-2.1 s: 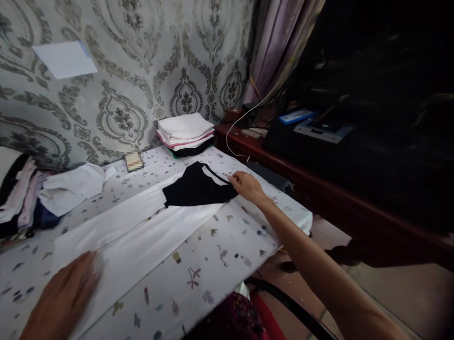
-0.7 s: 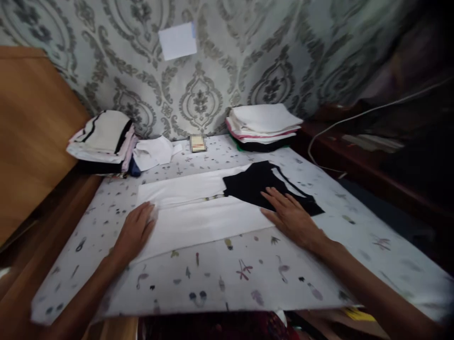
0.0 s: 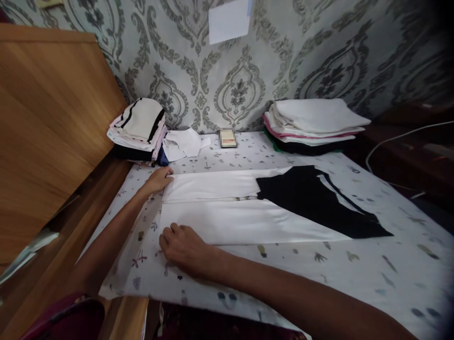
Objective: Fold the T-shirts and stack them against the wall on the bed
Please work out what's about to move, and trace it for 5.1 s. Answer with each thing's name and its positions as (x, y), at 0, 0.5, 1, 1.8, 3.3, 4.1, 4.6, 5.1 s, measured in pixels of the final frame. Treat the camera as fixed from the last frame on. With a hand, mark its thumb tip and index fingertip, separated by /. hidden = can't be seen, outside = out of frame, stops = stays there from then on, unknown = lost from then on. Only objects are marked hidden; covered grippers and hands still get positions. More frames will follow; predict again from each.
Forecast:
white T-shirt with black yoke: (252, 204) (253, 204) (274, 205) (275, 205) (273, 210) (272, 209) (272, 209) (280, 205)
left hand: (172, 178)/(173, 175) (179, 171)/(179, 166) (263, 165)/(253, 166) (260, 166)/(254, 169) (262, 185)/(269, 182) (259, 181)/(260, 180) (255, 177)/(258, 171) (246, 235)/(251, 232)
right hand: (169, 246)/(166, 245) (182, 226)/(177, 222) (296, 235)/(301, 233) (298, 229)/(289, 221) (276, 194)/(278, 196) (277, 196)/(277, 197) (271, 188)/(266, 179) (254, 202)/(251, 188)

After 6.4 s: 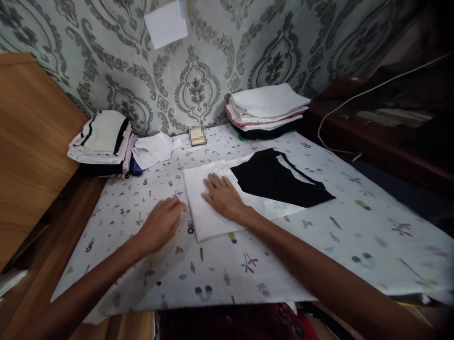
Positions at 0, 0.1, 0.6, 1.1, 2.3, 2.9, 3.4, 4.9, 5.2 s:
white T-shirt with black yoke: (245, 189) (245, 189) (248, 191) (248, 193) (254, 183) (264, 180) (267, 185) (266, 190) (265, 189)
left hand: (179, 212)/(185, 214) (177, 188)/(182, 187) (190, 165)/(187, 167) (190, 161)/(188, 166) (199, 155)/(197, 151) (271, 135)/(272, 133) (279, 141)/(278, 139) (239, 153)/(235, 155) (240, 153)/(236, 155)
right hand: (203, 193)/(204, 181) (203, 190)/(204, 180) (209, 173)/(210, 163) (209, 174)/(210, 165) (239, 216)/(226, 208) (341, 194)/(323, 184) (347, 196)/(327, 186) (267, 150)/(262, 145) (267, 150)/(262, 146)

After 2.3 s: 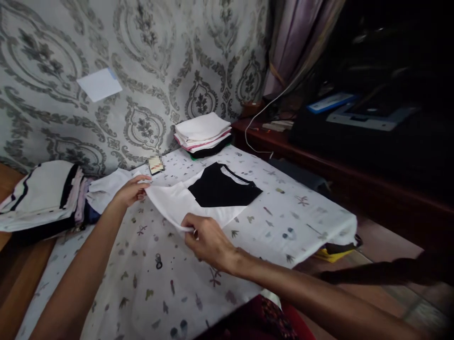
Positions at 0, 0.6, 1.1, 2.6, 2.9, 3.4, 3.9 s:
white T-shirt with black yoke: (204, 198) (216, 192) (221, 195) (223, 199) (222, 198) (229, 193) (229, 194)
left hand: (153, 186)/(152, 182) (209, 155)/(209, 154) (218, 157)/(216, 156) (192, 174)/(189, 176) (191, 174)/(189, 176) (195, 172)/(191, 174) (191, 175)/(191, 177)
right hand: (191, 234)/(179, 231) (259, 190)/(248, 185) (265, 190)/(253, 185) (211, 166)/(208, 163) (211, 166)/(208, 163) (200, 198)/(203, 178) (200, 200)/(204, 182)

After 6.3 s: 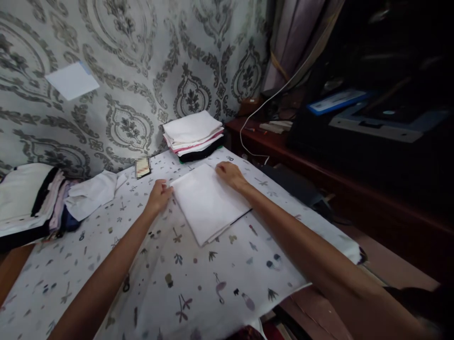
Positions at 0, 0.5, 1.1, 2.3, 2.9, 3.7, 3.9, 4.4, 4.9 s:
white T-shirt with black yoke: (210, 202) (206, 201) (154, 244) (156, 244) (149, 251) (187, 114) (189, 119) (191, 126) (197, 131)
left hand: (174, 186)/(169, 183) (179, 187)/(174, 190) (152, 215)/(156, 203) (132, 251)/(123, 235) (129, 251)/(131, 244) (163, 117)/(159, 108) (172, 123)/(169, 116) (174, 118)/(164, 106) (188, 130)/(175, 128)
right hand: (216, 168)/(215, 168) (226, 191)/(231, 193) (185, 264)/(186, 251) (172, 195)/(177, 192) (182, 207)/(184, 201) (212, 102)/(212, 99) (208, 108)/(210, 107) (197, 108)/(196, 105) (188, 127)/(189, 120)

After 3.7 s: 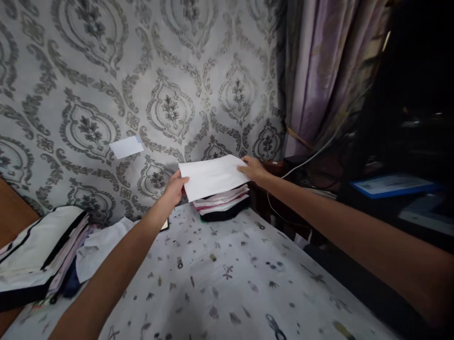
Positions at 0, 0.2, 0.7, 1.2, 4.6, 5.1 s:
white T-shirt with black yoke: (213, 177) (213, 178) (215, 184) (219, 188) (209, 190) (209, 190)
plain white T-shirt: (103, 246) (103, 246) (103, 246) (103, 246) outside outside
left hand: (191, 180)/(188, 170) (197, 182)/(194, 175) (199, 177)/(191, 166) (211, 188)/(198, 183) outside outside
right hand: (238, 169)/(238, 166) (232, 171)/(233, 169) (222, 170)/(220, 166) (211, 184)/(212, 177) outside (208, 268)/(226, 284)

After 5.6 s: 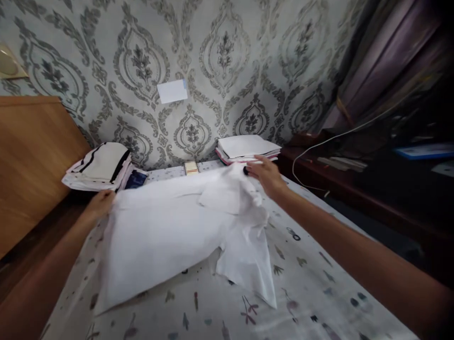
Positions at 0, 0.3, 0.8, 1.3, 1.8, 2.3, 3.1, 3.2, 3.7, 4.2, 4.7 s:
plain white T-shirt: (188, 227) (184, 226) (193, 223) (192, 272) (196, 265) (196, 254) (195, 253) (194, 251) (192, 247) (193, 250) (193, 256)
right hand: (251, 162)/(253, 160) (247, 258)/(241, 241) (264, 233)/(264, 242) (274, 280)/(256, 271) (243, 224)/(243, 232) (220, 165)/(225, 164) (216, 204)/(212, 194) (224, 195)/(221, 186) (238, 183)/(232, 179) (238, 241)/(235, 221) (293, 253)/(294, 246)

